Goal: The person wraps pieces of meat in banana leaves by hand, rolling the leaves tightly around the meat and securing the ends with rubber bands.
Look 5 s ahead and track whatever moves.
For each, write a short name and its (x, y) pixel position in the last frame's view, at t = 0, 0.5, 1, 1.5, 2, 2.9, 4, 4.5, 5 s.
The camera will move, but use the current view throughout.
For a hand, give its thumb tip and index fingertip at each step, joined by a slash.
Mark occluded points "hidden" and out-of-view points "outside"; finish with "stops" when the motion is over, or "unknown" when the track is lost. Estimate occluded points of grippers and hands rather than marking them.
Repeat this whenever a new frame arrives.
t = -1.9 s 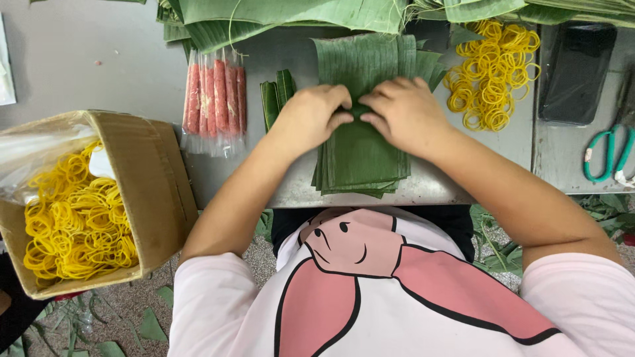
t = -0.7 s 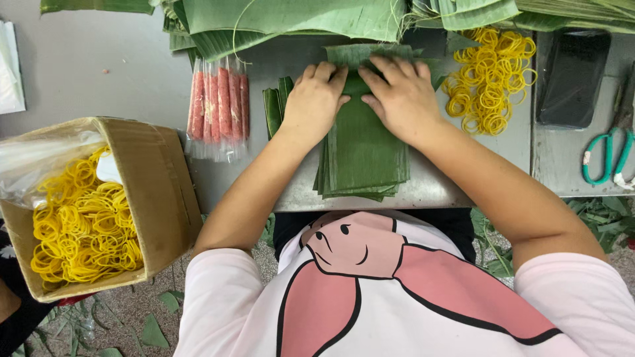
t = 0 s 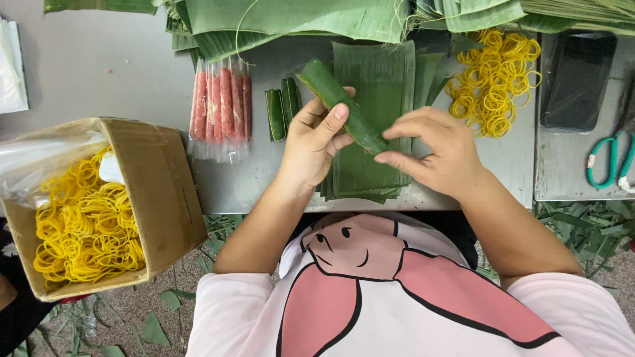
rolled banana leaf parcel: (342, 107) (336, 98) (382, 148) (396, 154) (392, 179) (395, 167) (414, 181) (381, 178) (373, 161)
left hand: (343, 110)/(352, 95) (338, 103)/(341, 81) (386, 163)/(380, 104) (381, 202)/(380, 109) (383, 189)/(403, 134) (395, 204)/(387, 128) (422, 202)/(408, 144) (387, 213)/(376, 137) (372, 202)/(378, 123)
right hand: (382, 152)/(391, 132) (460, 187)/(464, 151) (387, 195)/(382, 151) (396, 191)/(404, 134) (381, 199)/(381, 166) (415, 160)/(410, 134) (421, 155)/(408, 157) (503, 88)/(503, 78) (408, 143)/(411, 140)

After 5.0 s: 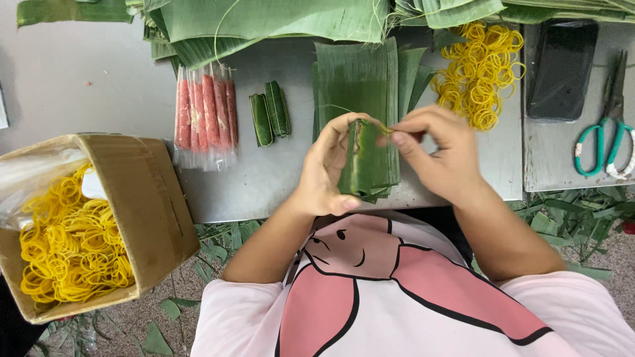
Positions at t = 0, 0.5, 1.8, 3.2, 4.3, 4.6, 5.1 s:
rolled banana leaf parcel: (361, 159) (356, 156) (369, 163) (357, 145) (361, 144) (358, 151) (367, 186)
yellow rubber band: (385, 129) (385, 145) (391, 129) (357, 152) (358, 156) (373, 176) (391, 171)
left hand: (361, 201)/(364, 120) (355, 202)/(365, 122) (386, 182)/(348, 137) (379, 183)/(337, 101) (384, 171)/(335, 103) (387, 177)/(339, 110) (359, 216)/(373, 148)
right hand: (396, 139)/(399, 135) (406, 129)/(399, 134) (392, 152)/(374, 114) (383, 190)/(364, 166) (379, 189)/(361, 144) (388, 188)/(349, 152) (392, 161)/(375, 151)

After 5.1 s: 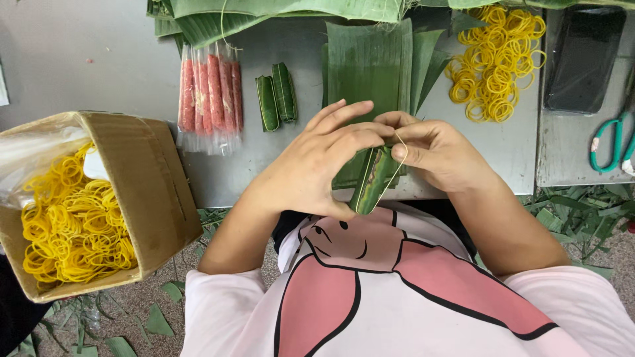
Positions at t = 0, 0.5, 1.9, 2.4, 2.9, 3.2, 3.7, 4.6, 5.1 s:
rolled banana leaf parcel: (374, 178) (344, 130) hidden (237, 111) stops
yellow rubber band: (397, 164) (342, 132) hidden hidden hidden hidden hidden hidden hidden
wide pale banana leaf sheet: hidden hidden (248, 48) (170, 31) outside stops
frayed banana leaf sheet: hidden hidden outside (375, 22) (378, 58) (376, 63) (561, 49) hidden hidden
banana leaf wrapper: hidden hidden hidden hidden hidden hidden hidden (159, 85) (232, 84)
left hand: (362, 209)/(380, 139) (342, 171)/(360, 104) (205, 36)/(237, 23) (55, 22)/outside (334, 51)/outside (351, 94)/(347, 85) (277, 216)/(251, 198) (96, 95)/(86, 55) (198, 58)/(217, 29)
right hand: (398, 153)/(380, 143) (377, 147)/(378, 133) (369, 28)/(358, 27) unknown

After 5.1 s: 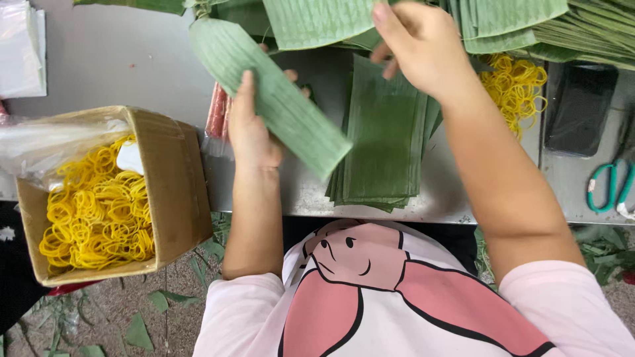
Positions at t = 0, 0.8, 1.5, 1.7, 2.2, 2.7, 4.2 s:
banana leaf wrapper: (270, 97) (239, 121) (358, 107) (398, 142) (371, 192) (396, 129) (386, 119)
left hand: (245, 72)/(262, 49) (176, 125)/(179, 97) (333, 156)/(335, 145) (363, 139)/(377, 142) (390, 170)/(390, 161) (300, 119)/(295, 104) (353, 148)/(348, 153)
right hand: (382, 11)/(374, 31) (393, 59)/(378, 79) (407, 54)/(393, 35) (408, 127)/(402, 105) (388, 166)/(403, 144) (415, 150)/(412, 131) (403, 153)/(407, 167)

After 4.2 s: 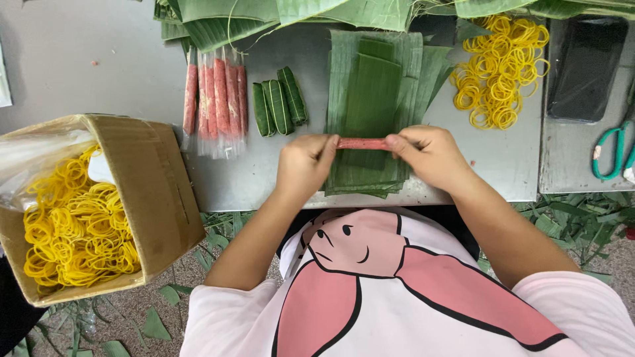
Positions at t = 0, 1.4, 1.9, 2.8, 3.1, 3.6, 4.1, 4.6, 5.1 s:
banana leaf wrapper: (371, 104) (366, 100) (369, 80) (360, 136) (369, 114) (361, 124) (363, 104) (359, 96) (356, 69)
left hand: (337, 138)/(333, 143) (364, 128)/(362, 114) (365, 104)/(363, 92) (340, 182)/(347, 169) (360, 125)/(356, 113) (358, 137)/(359, 118) (358, 119)/(352, 106) (355, 104)/(350, 91) (347, 85)/(347, 67)
right hand: (391, 140)/(397, 153) (381, 136)/(377, 118) (384, 110)/(376, 90) (383, 182)/(370, 132) (381, 130)/(384, 114) (369, 141)/(370, 120) (371, 127)/(369, 108) (369, 107)/(367, 91) (367, 86)/(366, 64)

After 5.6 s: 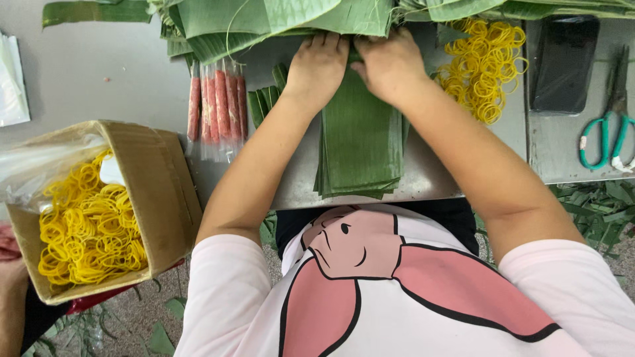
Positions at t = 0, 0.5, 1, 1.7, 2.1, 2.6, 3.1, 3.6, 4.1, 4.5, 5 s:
banana leaf wrapper: (353, 48) (371, 104) (366, 127) (374, 140) (384, 173) (389, 149) (405, 175) (418, 175) (397, 149) (388, 146) (381, 133)
yellow rubber band: hidden hidden hidden hidden hidden hidden hidden hidden (527, 73) (410, 126) (373, 140)
left hand: (339, 61)/(343, 34) (376, 115)/(368, 79) (365, 134)/(359, 90) (379, 185)/(366, 108) (374, 185)/(399, 128) (390, 197)/(385, 120) (389, 178)/(409, 150) (415, 208)/(417, 131) (398, 191)/(391, 107) (388, 199)/(401, 111) (382, 173)/(376, 94)
right hand: (356, 69)/(359, 41) (384, 114)/(399, 66) (371, 166)/(366, 127) (384, 181)/(378, 127) (379, 186)/(376, 166) (395, 176)/(391, 134) (420, 157)/(408, 143) (430, 137)/(417, 137) (538, 82)/(538, 71) (424, 127)/(420, 126) (390, 181)/(401, 182)

